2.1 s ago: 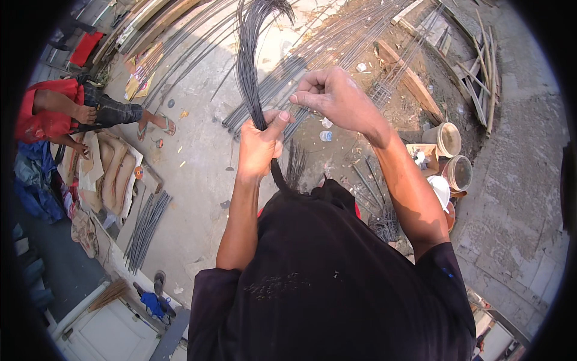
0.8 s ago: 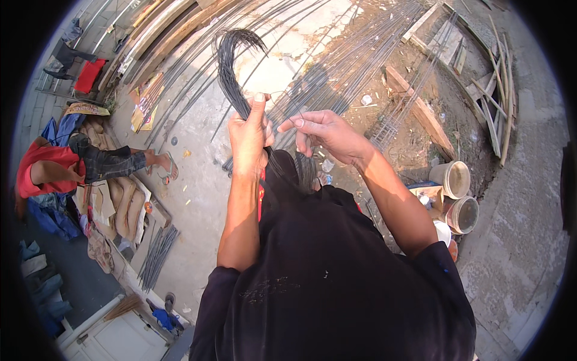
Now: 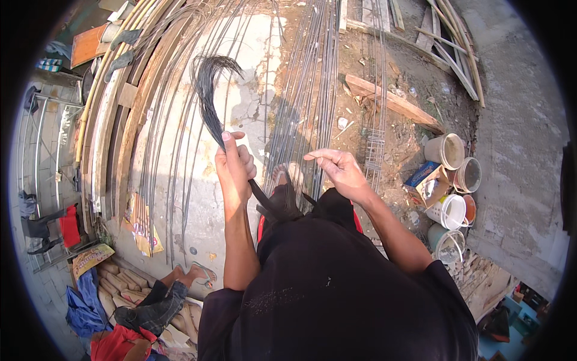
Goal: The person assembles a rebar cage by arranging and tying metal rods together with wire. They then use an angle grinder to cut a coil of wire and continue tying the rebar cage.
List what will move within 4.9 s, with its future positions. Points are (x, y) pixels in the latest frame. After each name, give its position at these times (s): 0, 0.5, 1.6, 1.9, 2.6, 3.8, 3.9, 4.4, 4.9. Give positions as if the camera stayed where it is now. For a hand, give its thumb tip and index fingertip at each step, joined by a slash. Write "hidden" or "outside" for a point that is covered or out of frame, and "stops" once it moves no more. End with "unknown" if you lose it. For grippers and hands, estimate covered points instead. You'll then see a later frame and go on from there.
bundle of dark tie wire: (231, 155) (330, 94) (415, 74) (408, 54) (399, 35) (398, 21) (397, 22) (386, 12) (381, 19)
left hand: (225, 134)/(244, 141) (331, 91)/(320, 107) (409, 73)/(393, 76) (412, 57)/(389, 58) (398, 28)/(379, 29) (409, 20)/(392, 22) (409, 21)/(392, 22) (396, 19)/(378, 5) (396, 27)/(387, 30)
right hand: (321, 162)/(310, 161) (333, 99)/(326, 105) (431, 78)/(430, 78) (421, 50)/(423, 50) (410, 29)/(408, 33) (395, 22)/(393, 25) (394, 25)/(396, 29) (392, 21)/(404, 22) (390, 25)/(386, 33)

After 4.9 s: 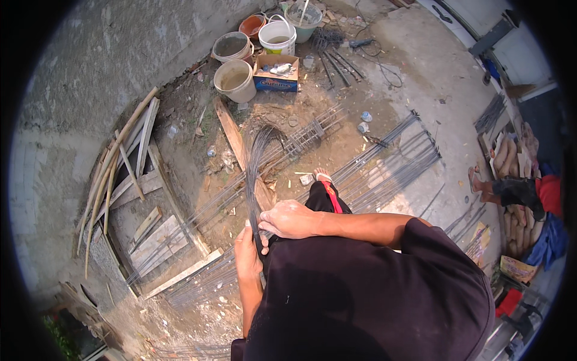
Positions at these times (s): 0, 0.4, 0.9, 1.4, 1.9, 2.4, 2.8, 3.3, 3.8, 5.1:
bundle of dark tie wire: (259, 242) (251, 237) (265, 218) (289, 204) (347, 158) (371, 103) (351, 42) (431, 96) (438, 138) (397, 135)
left hand: (246, 222)/(260, 225) (258, 215)/(263, 213) (278, 221)/(273, 216) (300, 209)/(294, 205) (338, 180)/(330, 172) (308, 135)/(309, 139) (255, 76)/(252, 80) (344, 157)/(331, 148) (339, 158)/(333, 158) (359, 147)/(357, 149)
right hand: (264, 229)/(270, 224) (274, 220)/(276, 214) (271, 214)/(273, 200) (291, 197)/(288, 185) (355, 162)/(356, 162) (384, 99)/(389, 100) (369, 59)/(372, 63) (436, 102)/(435, 104) (437, 141)/(440, 140) (401, 146)/(402, 147)

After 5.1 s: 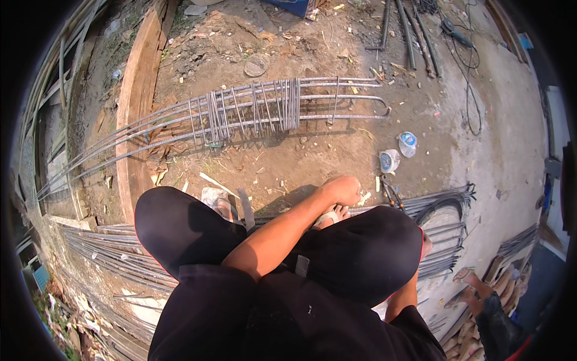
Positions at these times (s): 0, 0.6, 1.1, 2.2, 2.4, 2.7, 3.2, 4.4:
bundle of dark tie wire: (431, 213) hidden hidden hidden hidden hidden (483, 286) (483, 286)
single thin strand of tie wire: hidden hidden hidden hidden hidden outside (176, 48) hidden
left hand: (357, 200)/(351, 197) (432, 63)/(434, 95) outside (202, 6)/(212, 20) (351, 90)/(347, 83) outside (177, 12)/(200, 0) (112, 40)/(135, 39)
right hand: (423, 232)/(422, 234) (433, 116)/(423, 109) (454, 169)/(447, 153) outside unknown

